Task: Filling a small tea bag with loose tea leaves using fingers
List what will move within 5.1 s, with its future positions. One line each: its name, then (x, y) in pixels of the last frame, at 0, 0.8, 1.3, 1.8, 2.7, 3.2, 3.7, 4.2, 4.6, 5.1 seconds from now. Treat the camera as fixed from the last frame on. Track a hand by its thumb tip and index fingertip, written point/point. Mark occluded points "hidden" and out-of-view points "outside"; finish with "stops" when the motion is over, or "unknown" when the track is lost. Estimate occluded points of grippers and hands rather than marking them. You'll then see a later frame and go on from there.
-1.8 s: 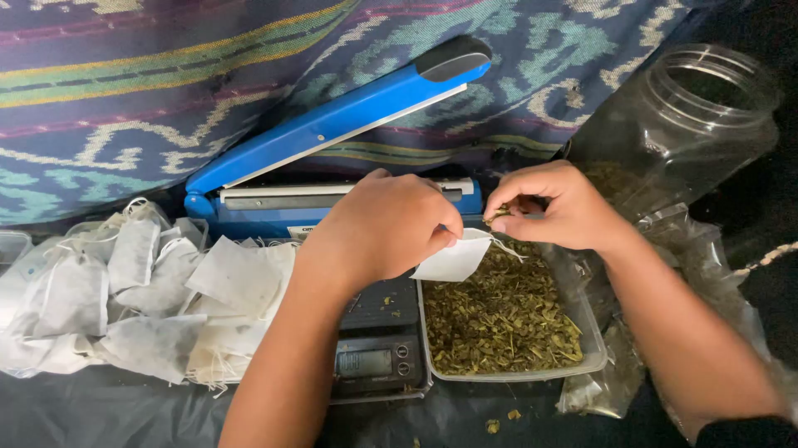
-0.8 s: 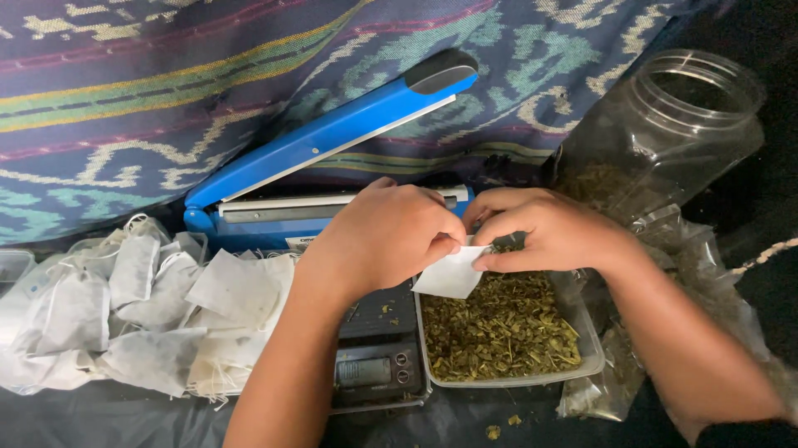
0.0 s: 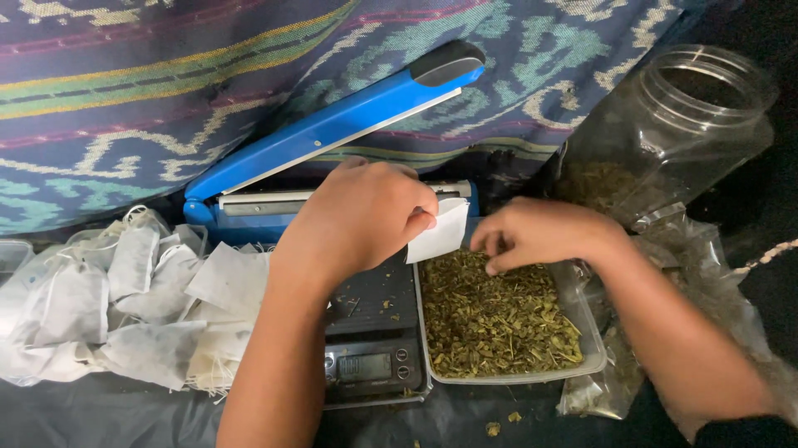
white drawstring tea bag: (439, 230) (458, 255) (461, 261) (471, 274) (457, 252) (452, 242) (459, 254) (458, 263) stops
left hand: (421, 213)/(412, 234) (449, 235)/(443, 247) (455, 239)/(449, 247) (461, 244)/(456, 257) (450, 235)/(435, 253) (437, 224)/(426, 246) (448, 237)/(438, 253) (450, 241)/(441, 255) (451, 244)/(440, 257) (446, 236)/(431, 255)
right hand: (485, 269)/(476, 253) (501, 219)/(492, 206) (490, 225)/(480, 215) (479, 256)/(474, 256) (485, 231)/(470, 202) (474, 287)/(478, 277) (489, 204)/(477, 193) (485, 226)/(463, 206) (486, 225)/(465, 207) (507, 229)/(509, 221)

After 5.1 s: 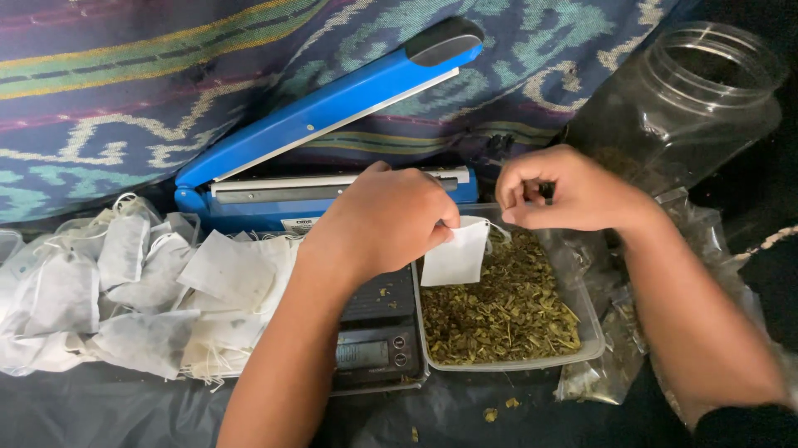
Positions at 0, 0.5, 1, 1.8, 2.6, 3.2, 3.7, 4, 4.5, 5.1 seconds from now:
white drawstring tea bag: (455, 253) (455, 240) (457, 240) (460, 245) (441, 231) (456, 245) (460, 245) (459, 247) (448, 226) (447, 231)
left hand: (443, 225)/(428, 244) (442, 222)/(434, 239) (445, 223)/(438, 240) (449, 229)/(444, 239) (432, 208)/(430, 214) (436, 213)/(439, 234) (446, 218)/(445, 237) (448, 221)/(442, 232) (434, 205)/(428, 222) (433, 212)/(421, 230)
right hand: (506, 218)/(508, 210) (490, 287)/(485, 271) (487, 203)/(479, 194) (483, 205)/(474, 200) (464, 242)/(440, 203) (472, 237)/(488, 231) (485, 204)/(464, 198) (485, 204)/(468, 204) (489, 277)/(472, 255) (487, 299)/(476, 285)

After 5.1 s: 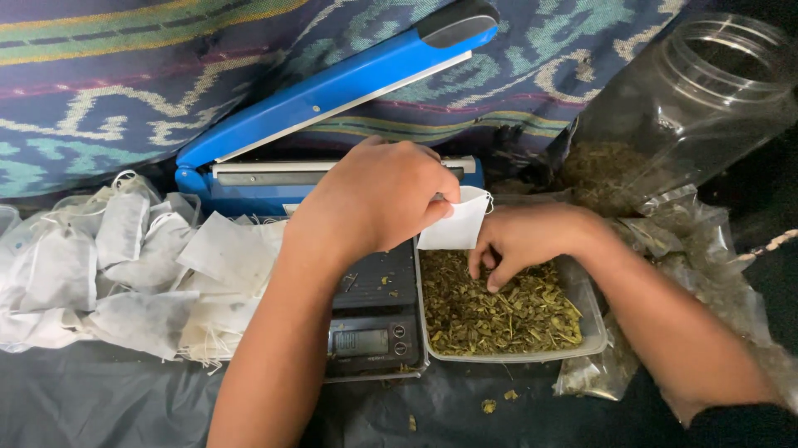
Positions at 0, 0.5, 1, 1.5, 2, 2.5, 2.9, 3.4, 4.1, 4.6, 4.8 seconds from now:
left hand: (442, 200)/(428, 219) (444, 203)/(434, 216) (453, 215)/(447, 222) (434, 198)/(418, 217) (442, 204)/(426, 225) (453, 212)/(443, 228) (447, 204)/(437, 223) (437, 188)/(434, 228) (442, 192)/(424, 230) (437, 198)/(404, 222) (437, 195)/(423, 226)
right hand: (491, 292)/(479, 278) (480, 214)/(479, 209) (476, 203)/(466, 189) (482, 269)/(481, 249) (484, 243)/(491, 236) (492, 194)/(478, 167) (481, 168)/(471, 156) (481, 301)/(436, 253) (480, 286)/(453, 260) (491, 279)/(483, 267) (485, 314)/(479, 307)

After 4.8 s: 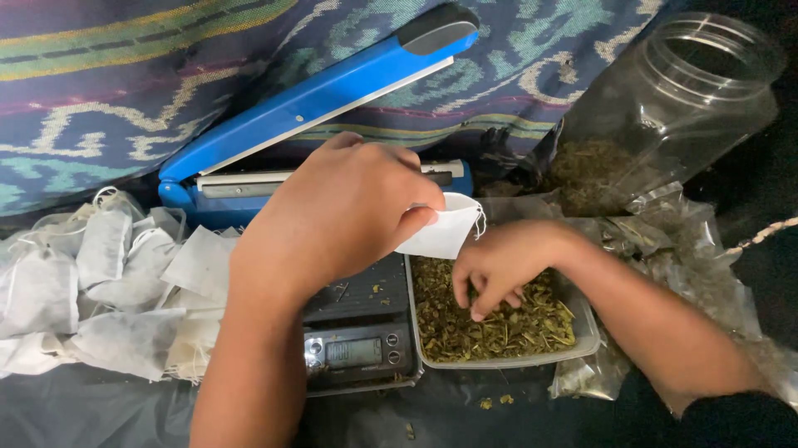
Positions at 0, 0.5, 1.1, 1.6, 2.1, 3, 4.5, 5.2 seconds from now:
left hand: (422, 203)/(410, 235) (421, 204)/(394, 233) (420, 204)/(394, 227) (421, 202)/(392, 225) (425, 199)/(405, 227) (428, 203)/(406, 241) (431, 204)/(413, 228) (421, 206)/(403, 237)
right hand: (478, 319)/(471, 312) (476, 335)/(457, 335) (469, 313)/(438, 304) (468, 335)/(460, 343) (477, 266)/(463, 253) (465, 190)/(470, 172) (472, 263)/(483, 250) (485, 189)/(488, 188)

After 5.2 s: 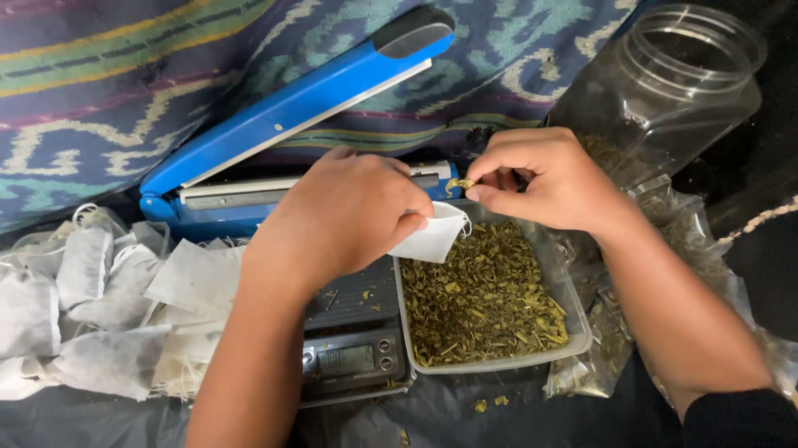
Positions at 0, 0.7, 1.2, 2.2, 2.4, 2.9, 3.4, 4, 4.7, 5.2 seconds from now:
white drawstring tea bag: (431, 233) (431, 238) (432, 236) (428, 235) (425, 235) (428, 231) (411, 229) (430, 225) (424, 229) (427, 232)
left hand: (403, 210)/(386, 243) (409, 206)/(396, 245) (404, 205)/(387, 242) (404, 205)/(387, 242) (401, 201)/(382, 239) (400, 200)/(385, 240) (391, 193)/(382, 235) (397, 204)/(382, 238) (393, 200)/(381, 242) (397, 206)/(384, 240)
right hand: (468, 190)/(471, 189) (467, 207)/(461, 197) (463, 206)/(459, 205) (458, 193)/(452, 183) (467, 190)/(455, 168) (452, 199)/(447, 198) (449, 236)/(440, 229) (469, 203)/(461, 191) (472, 259)/(487, 249) (458, 196)/(455, 191)

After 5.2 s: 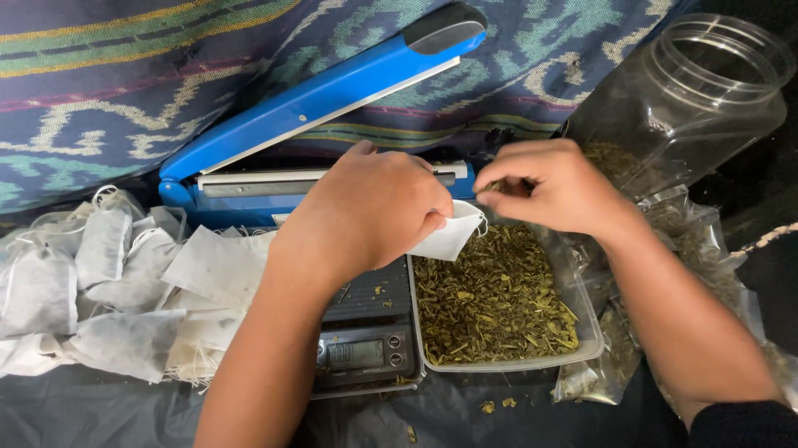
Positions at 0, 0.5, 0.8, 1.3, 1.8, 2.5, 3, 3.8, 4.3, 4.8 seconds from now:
white drawstring tea bag: (448, 231) (439, 230) (438, 226) (444, 233) (455, 243) (471, 239) (448, 243) (444, 238) stops
left hand: (418, 204)/(405, 237) (419, 198)/(402, 240) (404, 196)/(388, 229) (419, 202)/(401, 240) (431, 211)/(414, 252) (444, 218)/(415, 255) (432, 217)/(414, 246) (440, 224)/(419, 241) (434, 225)/(414, 245) (432, 222)/(416, 240)
right hand: (477, 198)/(474, 193) (474, 222)/(449, 213) (478, 286)/(449, 266) (487, 204)/(476, 185) (501, 202)/(485, 187) (474, 255)/(467, 237) (461, 246)/(466, 237) (459, 241)/(464, 236) (459, 245)/(466, 237) (461, 241)/(458, 234)

